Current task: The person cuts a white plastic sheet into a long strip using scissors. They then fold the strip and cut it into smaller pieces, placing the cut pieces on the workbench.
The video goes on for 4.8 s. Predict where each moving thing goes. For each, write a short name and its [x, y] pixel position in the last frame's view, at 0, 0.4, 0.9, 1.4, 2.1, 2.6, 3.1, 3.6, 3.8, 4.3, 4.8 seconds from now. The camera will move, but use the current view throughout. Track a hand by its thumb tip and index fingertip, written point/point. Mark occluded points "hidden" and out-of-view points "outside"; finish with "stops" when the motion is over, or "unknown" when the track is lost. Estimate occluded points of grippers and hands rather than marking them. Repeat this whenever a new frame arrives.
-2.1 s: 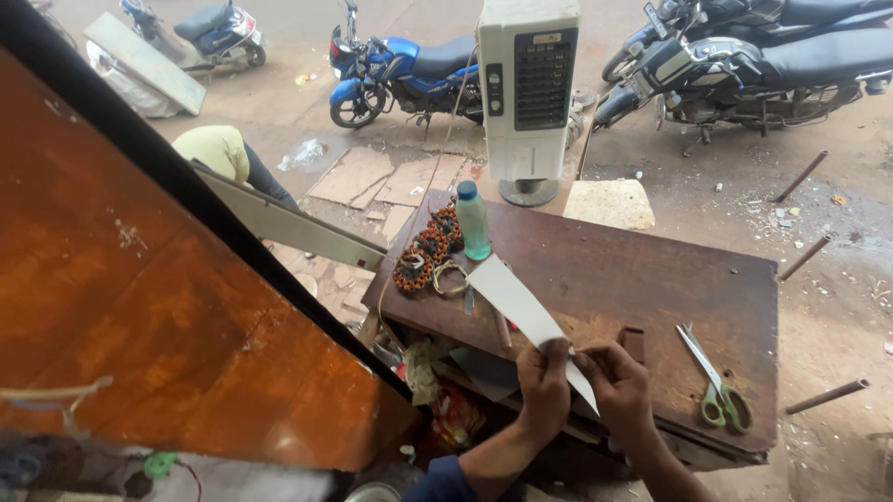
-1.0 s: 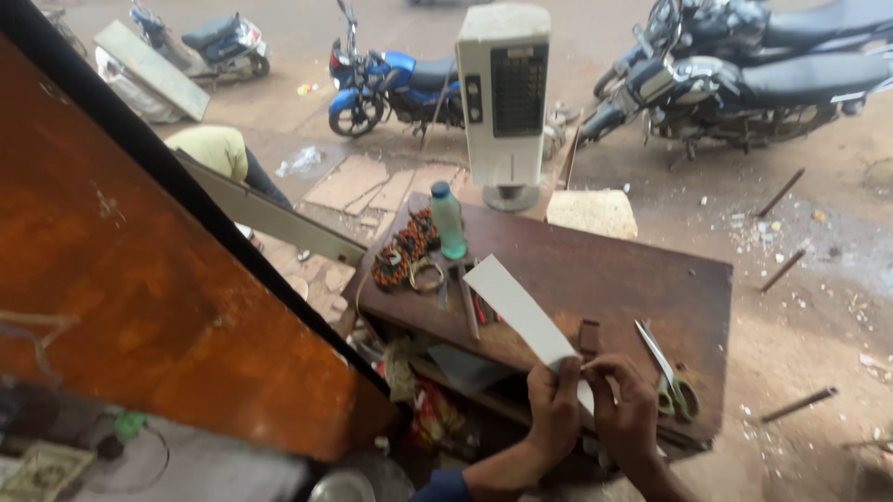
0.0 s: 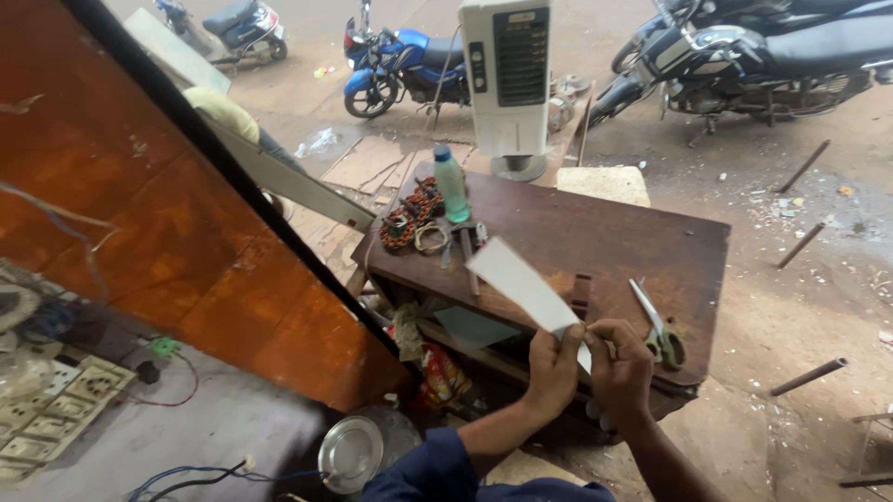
long white plastic strip: [541, 301] [510, 293] [508, 296] [518, 306] [510, 294] [506, 297] [494, 286] [491, 287] [495, 290] [490, 285] [475, 280]
left hand: [574, 328]/[577, 333] [535, 320]/[539, 323] [528, 316]/[532, 319] [528, 319]/[531, 320] [531, 322]/[534, 325] [529, 322]/[532, 325] [528, 322]/[531, 325] [524, 324]/[528, 325] [519, 321]/[523, 324] stops
right hand: [586, 336]/[587, 334] [549, 330]/[551, 328] [544, 326]/[543, 326] [546, 332]/[543, 330] [547, 331]/[545, 329] [545, 331]/[545, 329] [544, 330]/[544, 328] [542, 332]/[542, 329] [536, 334]/[533, 332] stops

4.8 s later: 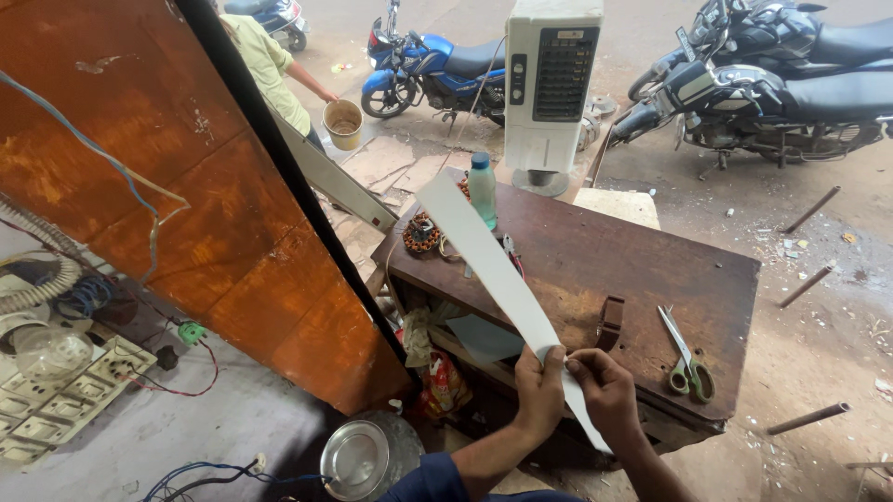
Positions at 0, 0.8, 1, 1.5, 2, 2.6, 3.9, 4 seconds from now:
long white plastic strip: [518, 300] [510, 280] [506, 283] [505, 273] [509, 269] [540, 268] [524, 248] [529, 249]
left hand: [559, 349]/[561, 350] [563, 350]/[568, 353] [558, 349]/[561, 353] [552, 346]/[557, 353] [557, 346]/[562, 352] [572, 355]/[572, 360] [578, 351]/[581, 356] [579, 352]/[581, 357]
right hand: [571, 364]/[569, 360] [578, 361]/[574, 358] [572, 363]/[570, 360] [568, 365]/[564, 363] [573, 364]/[569, 363] [586, 367]/[577, 369] [593, 363]/[590, 362] [593, 363]/[589, 362]

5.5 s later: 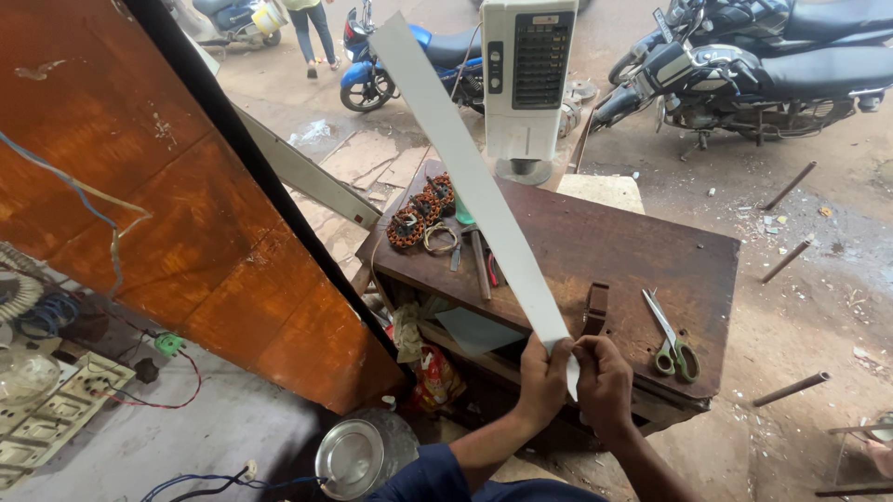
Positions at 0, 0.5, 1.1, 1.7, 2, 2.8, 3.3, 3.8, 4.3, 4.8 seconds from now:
long white plastic strip: [494, 216] [495, 207] [486, 204] [491, 212] [476, 220] [411, 189] [406, 261] [390, 251] [391, 237] [361, 218]
left hand: [564, 342]/[565, 343] [560, 341]/[562, 345] [557, 346]/[559, 349] [560, 345]/[561, 350] [548, 341]/[551, 347] [536, 361]/[541, 368] [508, 359]/[515, 362] [513, 360]/[521, 365] [503, 358]/[509, 359] [510, 360]/[519, 366]
right hand: [577, 350]/[575, 347] [573, 353]/[571, 351] [569, 357]/[565, 356] [571, 356]/[568, 356] [560, 356]/[558, 356] [548, 364]/[545, 360] [530, 373]/[533, 370] stops

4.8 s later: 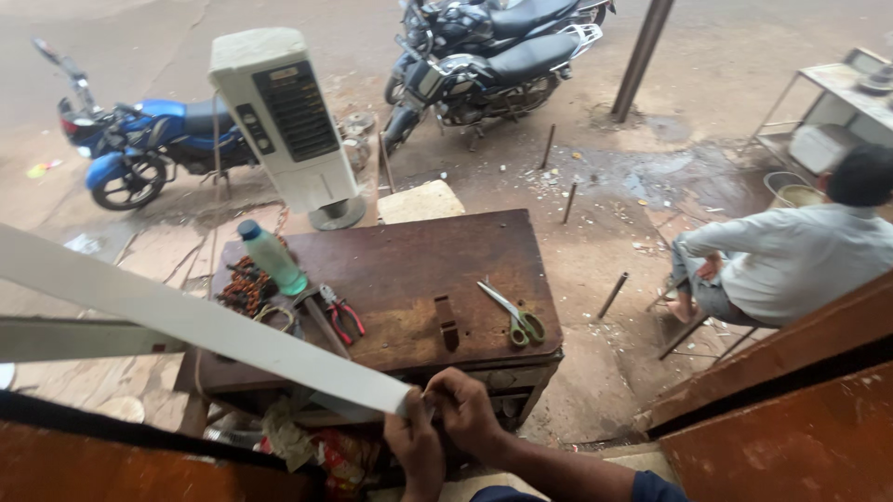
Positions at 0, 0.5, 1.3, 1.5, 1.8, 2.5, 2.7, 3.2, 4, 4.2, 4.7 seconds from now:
long white plastic strip: [188, 319] [180, 279] [291, 248] [294, 260] [497, 369] [527, 391] [517, 411] [459, 419] [533, 390] [541, 395] [541, 417]
left hand: [414, 392]/[424, 393] [417, 384]/[427, 389] [428, 375]/[428, 366] [420, 361]/[423, 349] [434, 416]/[432, 400] [439, 436]/[443, 428] [442, 433]/[441, 426] [430, 442]/[431, 443] [422, 470]/[428, 472] [422, 463]/[423, 469] [437, 444]/[438, 438]
right hand: [434, 394]/[432, 393] [439, 387]/[436, 387] [454, 384]/[449, 386] [446, 408]/[448, 390] [452, 422]/[437, 382] [456, 434]/[450, 420] [456, 433]/[450, 420] [459, 418]/[465, 412] [630, 319]/[641, 327] [595, 325]/[605, 319] [457, 439]/[451, 434]

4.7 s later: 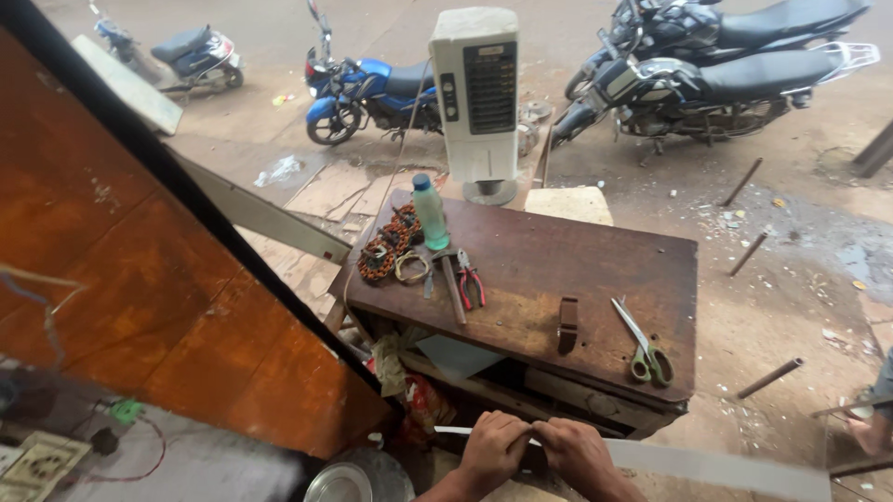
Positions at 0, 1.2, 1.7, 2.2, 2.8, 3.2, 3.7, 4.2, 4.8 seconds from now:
long white plastic strip: [642, 456] [542, 414] [637, 438] [563, 405] [463, 428] [516, 429] [514, 335] [537, 394] [538, 394]
left hand: [526, 435]/[528, 431] [436, 403]/[430, 402] [529, 440]/[531, 435] [501, 425]/[504, 426] [524, 421]/[523, 425] [504, 430]/[504, 434] [519, 356]/[525, 356] [541, 411]/[510, 400] [504, 405]/[482, 358]
right hand: [542, 440]/[538, 433] [585, 436]/[573, 421] [547, 438]/[544, 420] [606, 404]/[616, 397] [560, 420]/[565, 406] [639, 399]/[650, 392] [560, 404]/[567, 371] [572, 405]/[567, 381] [576, 404]/[573, 391]

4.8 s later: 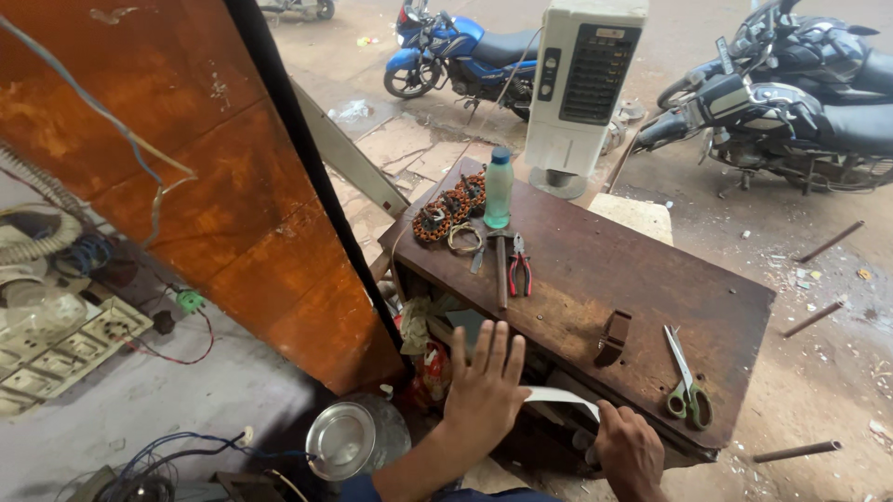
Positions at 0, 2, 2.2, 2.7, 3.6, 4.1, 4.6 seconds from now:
long white plastic strip: [565, 396] outside outside [528, 432] [714, 443] [704, 381] [715, 368]
green-handled scissors: [687, 381] [687, 381] [687, 381] [687, 381] [687, 381] [768, 382] [776, 479]
left hand: [535, 396]/[523, 345] [414, 483]/[406, 477] [438, 471]/[431, 463] [506, 419]/[495, 419] [585, 467]/[581, 441] [593, 432]/[591, 433] [570, 419]/[577, 424]
right hand: [603, 416]/[602, 403] [410, 441]/[405, 434] [436, 435]/[431, 427] [555, 456]/[550, 440] [758, 435]/[746, 426] [727, 420]/[750, 400] outside/[734, 501]

